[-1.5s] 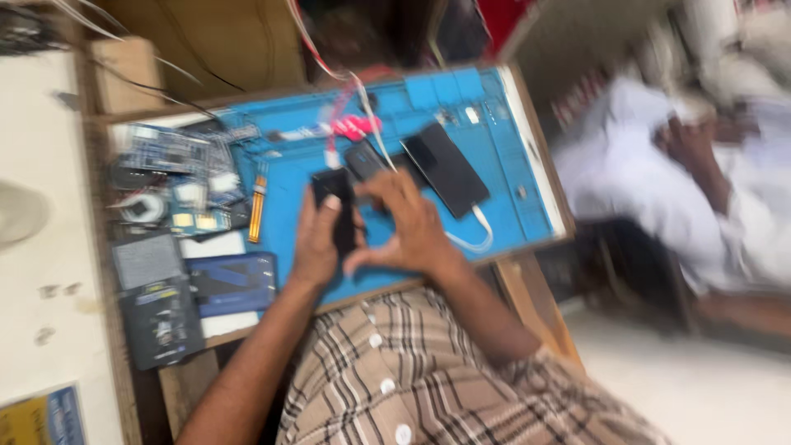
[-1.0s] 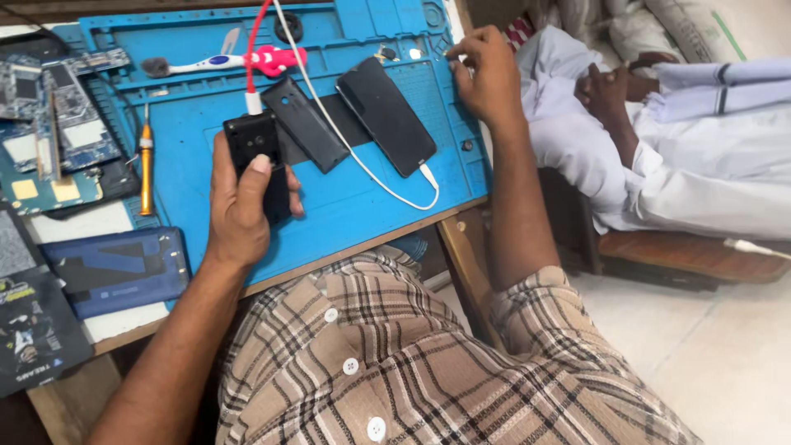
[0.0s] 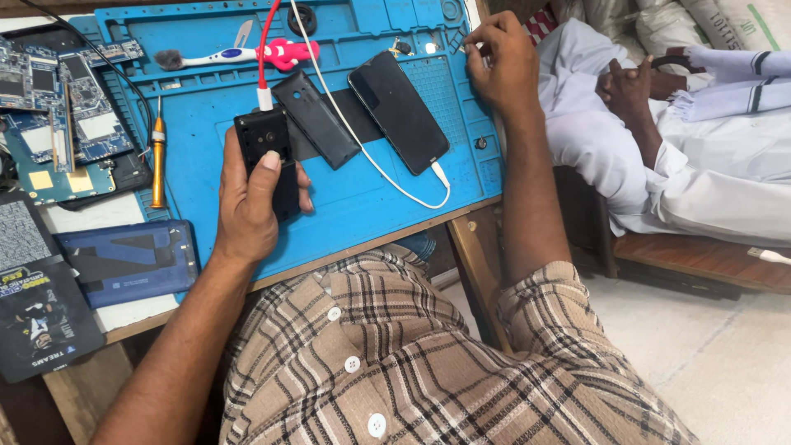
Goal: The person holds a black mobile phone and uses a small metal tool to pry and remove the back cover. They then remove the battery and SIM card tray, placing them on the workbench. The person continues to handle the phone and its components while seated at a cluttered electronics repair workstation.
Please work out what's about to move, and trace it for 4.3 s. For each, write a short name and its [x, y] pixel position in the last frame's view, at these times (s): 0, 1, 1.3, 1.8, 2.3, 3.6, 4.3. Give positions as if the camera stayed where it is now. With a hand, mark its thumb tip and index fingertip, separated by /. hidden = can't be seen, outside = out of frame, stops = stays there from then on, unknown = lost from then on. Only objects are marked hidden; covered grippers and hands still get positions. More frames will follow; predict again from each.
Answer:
small SIM card: hidden [444, 63] [402, 75] [370, 100] [339, 138] [317, 150] hidden
red charging cable: [266, 31] [262, 26] [263, 31] [261, 34] [252, 44] [262, 53] [252, 56]
left hand: [273, 153]/[277, 134] [266, 153]/[267, 120] [268, 158]/[269, 124] [268, 159]/[267, 124] [263, 157]/[270, 128] [264, 160]/[275, 127] [252, 156]/[273, 127]
right hand: [469, 47]/[470, 42] [453, 58]/[446, 55] [412, 76]/[399, 68] [384, 98]/[381, 92] [349, 131]/[351, 118] [322, 149]/[323, 135] [317, 154]/[316, 140]

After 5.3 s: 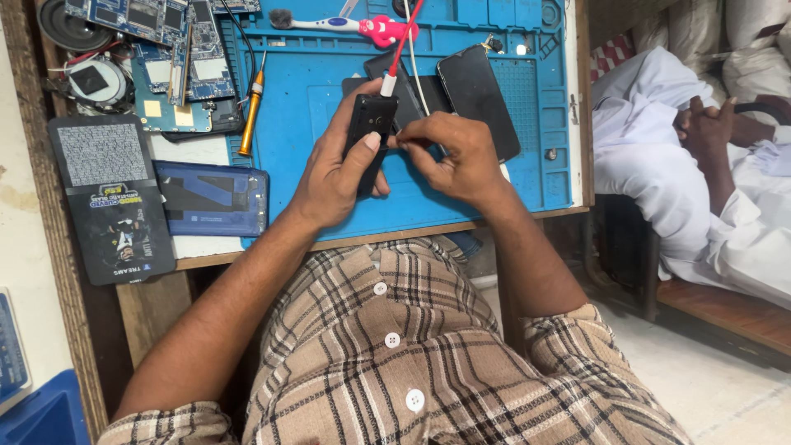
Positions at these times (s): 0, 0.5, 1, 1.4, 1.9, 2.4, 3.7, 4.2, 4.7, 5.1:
black keypad mobile phone: [370, 142] [368, 136] [373, 140] [371, 139] [373, 139] [370, 136] [350, 121] stops
red charging cable: [409, 25] [404, 23] [417, 32] [412, 29] [413, 33] [401, 27] [345, 16] outside outside outside
left hand: [374, 135]/[376, 83] [373, 129]/[363, 68] [385, 138]/[370, 71] [380, 136]/[367, 69] [373, 143]/[366, 70] [365, 126]/[363, 75] [352, 115]/[355, 87] [354, 107]/[353, 84] [364, 115]/[358, 90] [364, 116]/[358, 88]
right hand: [407, 141]/[405, 134] [395, 139]/[403, 123] [397, 147]/[398, 133] [395, 157]/[399, 143] [400, 156]/[411, 154] [389, 159]/[394, 138] [401, 155]/[419, 99] [400, 154]/[398, 105] stops

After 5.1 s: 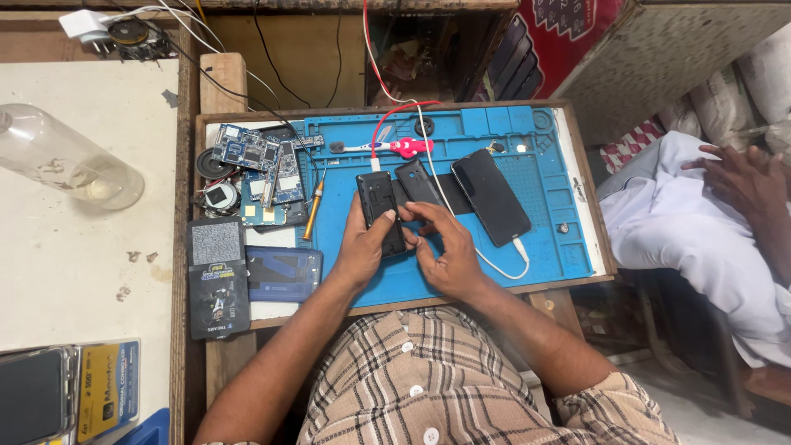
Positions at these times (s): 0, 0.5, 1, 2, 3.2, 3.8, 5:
black keypad mobile phone: [381, 214] [389, 212] [389, 218] [395, 225] [396, 226] [392, 224] [382, 225]
small SIM card: hidden hidden hidden [407, 232] [424, 223] [423, 219] hidden
red charging cable: [395, 110] [407, 110] [410, 118] [425, 148] [426, 151] [415, 148] [395, 143]
flat black phone battery: [388, 231] hidden hidden hidden hidden hidden [386, 248]
left hand: [391, 211]/[387, 193] [401, 221]/[393, 185] [396, 237]/[401, 195] [399, 230]/[395, 186] [402, 231]/[396, 187] [397, 225]/[391, 186] [378, 219]/[383, 183]
right hand: [420, 239]/[409, 203] [408, 255]/[405, 202] [400, 258]/[400, 213] [404, 251]/[415, 227] [431, 225]/[437, 215] [431, 220]/[425, 214] [426, 219]/[421, 211]

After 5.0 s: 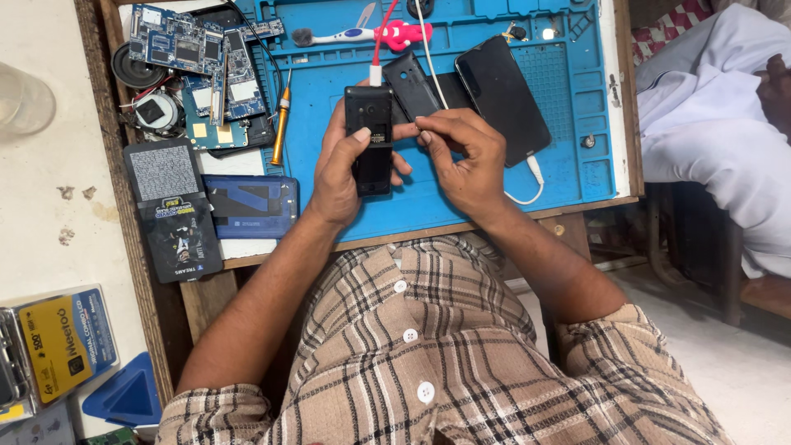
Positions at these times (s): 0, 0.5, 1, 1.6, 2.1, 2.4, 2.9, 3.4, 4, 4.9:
black keypad mobile phone: [370, 140] [370, 140] [378, 142] [381, 142] [385, 143] [385, 144] [386, 142] [382, 139] [382, 132] [360, 123]
red charging cable: [383, 20] [385, 24] [403, 28] [412, 35] [424, 40] [424, 41] [418, 38] [409, 40] [393, 35] outside
flat black phone battery: [374, 169] [375, 170] [382, 174] hidden hidden hidden hidden hidden hidden [374, 150]
left hand: [363, 132]/[369, 81] [369, 138]/[369, 81] [378, 145]/[377, 78] [387, 143]/[379, 80] [391, 144]/[380, 81] [395, 144]/[376, 80] [381, 140]/[370, 81] [387, 156]/[365, 79] [385, 143]/[373, 83] [364, 123]/[346, 69]
right hand: [425, 131]/[419, 120] [425, 133]/[420, 122] [426, 130]/[426, 120] [405, 145]/[400, 138] [407, 145]/[404, 128] [408, 156]/[402, 130] [402, 158]/[396, 140] [404, 169]/[392, 131] [414, 161]/[410, 118] [412, 150]/[402, 118]

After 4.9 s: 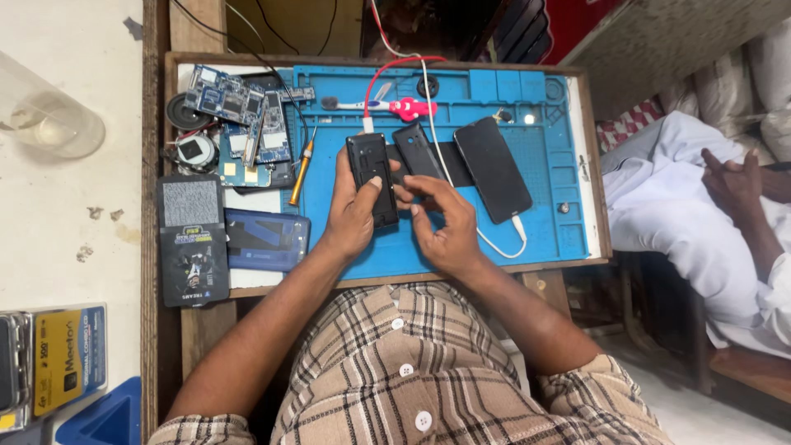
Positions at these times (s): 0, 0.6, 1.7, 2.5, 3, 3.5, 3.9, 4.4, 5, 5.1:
black keypad mobile phone: [372, 180] [371, 179] [394, 172] [394, 173] [397, 167] [395, 167] [404, 185] [409, 205] [375, 184] [369, 177]
red charging cable: [391, 64] [379, 60] [384, 41] [382, 40] [388, 37] [396, 39] [443, 60] [470, 78] [472, 75] [464, 76]
left hand: [376, 181]/[365, 138] [375, 180]/[359, 133] [388, 171]/[388, 164] [383, 169]/[382, 172] [383, 170]/[387, 157] [386, 169]/[388, 157] [393, 175]/[393, 171] [417, 202]/[411, 198] [392, 199]/[394, 167] [377, 184]/[385, 152]
right hand: [415, 205]/[409, 178] [379, 243]/[396, 194] [401, 213]/[394, 188] [407, 212]/[400, 195] [413, 195]/[401, 184] [407, 202]/[396, 186] [440, 176]/[430, 165] [445, 183]/[436, 169] [461, 195]/[454, 196] [456, 232]/[462, 228]

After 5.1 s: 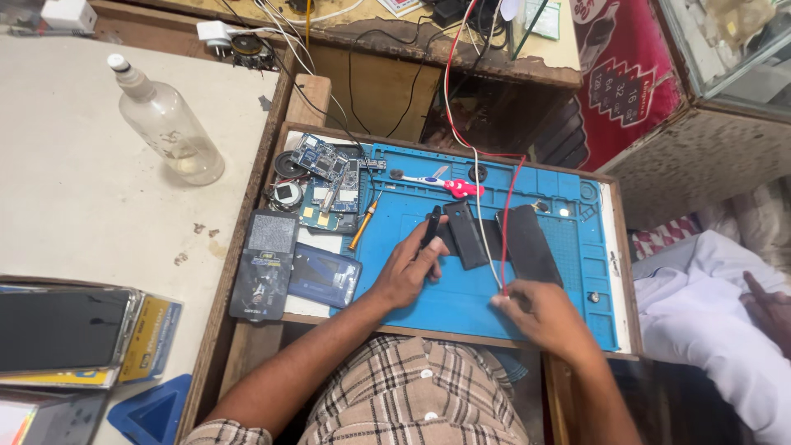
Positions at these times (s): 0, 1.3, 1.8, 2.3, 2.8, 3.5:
black keypad mobile phone: [429, 235] [438, 244] [443, 249] [428, 218] [398, 229] [284, 213]
small SIM card: hidden hidden hidden hidden [397, 234] [269, 206]
red charging cable: [518, 167] [496, 217] stops
left hand: [436, 240]/[445, 218] [430, 232]/[458, 230] [429, 236]/[455, 242] [440, 231]/[416, 197] [370, 216]/[411, 206] [264, 205]/[287, 193]
right hand: [498, 298]/[504, 296] [429, 284]/[453, 258] [431, 287]/[456, 252] [492, 257]/[503, 252] [526, 294]/[536, 278] [476, 270]/[492, 247]

